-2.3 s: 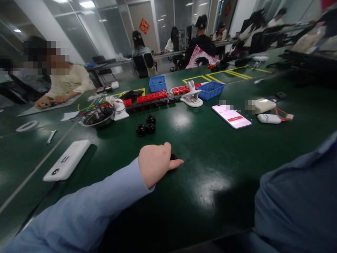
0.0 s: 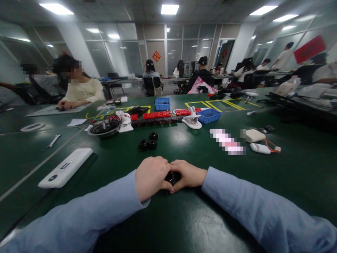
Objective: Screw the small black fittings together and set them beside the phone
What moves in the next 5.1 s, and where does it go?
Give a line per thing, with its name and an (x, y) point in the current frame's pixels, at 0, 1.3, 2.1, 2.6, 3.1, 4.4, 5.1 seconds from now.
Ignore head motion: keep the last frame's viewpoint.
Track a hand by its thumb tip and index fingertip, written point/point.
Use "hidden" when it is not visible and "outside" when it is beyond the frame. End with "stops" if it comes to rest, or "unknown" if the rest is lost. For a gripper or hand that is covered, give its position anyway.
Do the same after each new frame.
left hand: (174, 191)/(166, 174) (182, 179)/(162, 174) (165, 186)/(177, 177) (166, 188)/(176, 177) (169, 187)/(170, 180) (185, 180)/(164, 179) (181, 180)/(163, 178)
right hand: (170, 195)/(164, 177) (170, 196)/(169, 178) (171, 195)/(166, 180) (171, 196)/(165, 180) (172, 196)/(167, 180) (196, 171)/(188, 147) (271, 153)/(271, 149)

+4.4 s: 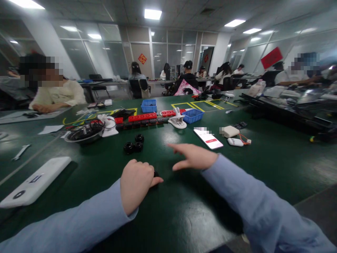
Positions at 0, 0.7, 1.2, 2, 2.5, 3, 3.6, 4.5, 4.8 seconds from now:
white earbud case: (235, 142) (237, 142) (234, 141) (228, 144) (228, 142) (224, 142) stops
left hand: (167, 177)/(148, 178) (165, 177)/(147, 178) (162, 178)/(147, 177) (162, 178)/(148, 177) (163, 177)/(148, 174) (145, 180)/(149, 168) (146, 182)/(161, 175) (151, 188)/(156, 176) (153, 189)/(153, 174)
right hand: (179, 167)/(171, 145) (243, 146)/(244, 142) (241, 145)/(243, 143) (242, 143)/(242, 142) (224, 143)/(224, 137) (155, 186)/(149, 157) (156, 193)/(153, 180) stops

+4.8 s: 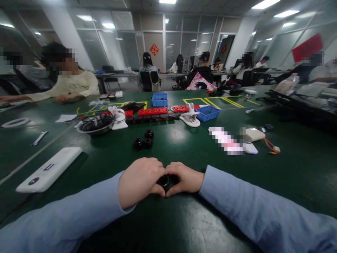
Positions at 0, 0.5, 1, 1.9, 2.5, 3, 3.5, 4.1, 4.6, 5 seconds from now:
left hand: (164, 195)/(164, 178) (167, 195)/(159, 180) (171, 191)/(157, 180) (174, 178)/(154, 171) (158, 190)/(174, 183) (158, 191)/(172, 181) (159, 191)/(172, 181) (162, 193)/(170, 180) (165, 195)/(165, 180) (168, 196)/(161, 179)
right hand: (166, 198)/(161, 180) (166, 199)/(162, 181) (166, 198)/(166, 183) (164, 201)/(168, 181) (164, 200)/(160, 179) stops

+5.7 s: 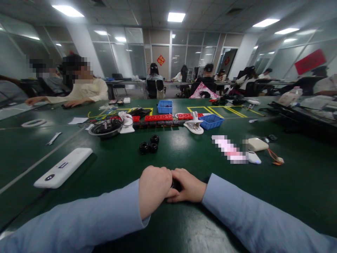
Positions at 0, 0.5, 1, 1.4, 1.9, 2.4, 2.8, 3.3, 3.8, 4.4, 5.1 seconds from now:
left hand: (177, 190)/(164, 181) (184, 186)/(163, 181) (184, 180)/(159, 185) (166, 192)/(179, 179) (165, 192)/(177, 186) (167, 193)/(176, 184) (170, 195)/(170, 184) (173, 196)/(169, 181) (174, 195)/(167, 179) (177, 198)/(167, 180) (186, 184)/(164, 178)
right hand: (168, 204)/(167, 183) (168, 204)/(166, 184) (168, 204)/(171, 186) (168, 204)/(162, 179) (168, 203)/(163, 181) (168, 203)/(164, 181) (167, 204)/(164, 183) (201, 143)/(207, 135) (203, 142)/(207, 140) (172, 201)/(169, 184) (168, 203)/(170, 189)

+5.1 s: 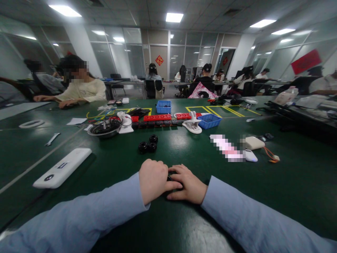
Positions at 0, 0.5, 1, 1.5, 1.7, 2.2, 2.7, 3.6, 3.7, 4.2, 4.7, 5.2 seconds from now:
left hand: (184, 182)/(163, 176) (167, 183)/(174, 171) (161, 193)/(175, 183) (162, 192)/(174, 183) (163, 193)/(173, 182) (165, 195)/(172, 181) (166, 196)/(169, 181) (173, 198)/(162, 180) (174, 196)/(161, 180) (184, 186)/(163, 178) (178, 175)/(159, 171) (162, 193)/(180, 181)
right hand: (167, 201)/(169, 187) (167, 204)/(165, 179) (167, 201)/(164, 181) (168, 203)/(163, 180) (168, 202)/(163, 179) (167, 202)/(162, 178) (167, 202)/(163, 178) (167, 201)/(166, 182) (167, 201)/(166, 182) (167, 201)/(167, 185) (167, 201)/(164, 179) (168, 201)/(161, 176)

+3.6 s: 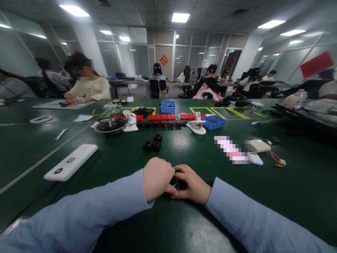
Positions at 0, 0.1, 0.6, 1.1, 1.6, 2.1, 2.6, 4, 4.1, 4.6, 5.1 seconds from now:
left hand: (178, 197)/(166, 179) (179, 195)/(166, 178) (189, 185)/(168, 177) (183, 174)/(164, 170) (167, 191)/(185, 180) (167, 189)/(178, 181) (169, 190)/(178, 179) (181, 188)/(167, 176) (183, 185)/(167, 176) (187, 181)/(164, 174) (170, 190)/(184, 181)
right hand: (171, 199)/(170, 180) (171, 199)/(170, 181) (171, 200)/(172, 183) (171, 200)/(168, 178) (172, 200)/(166, 175) (171, 199)/(167, 181) (172, 200)/(167, 178) (171, 200)/(172, 183) (171, 200)/(172, 184) (171, 199)/(172, 184) (173, 199)/(168, 180)

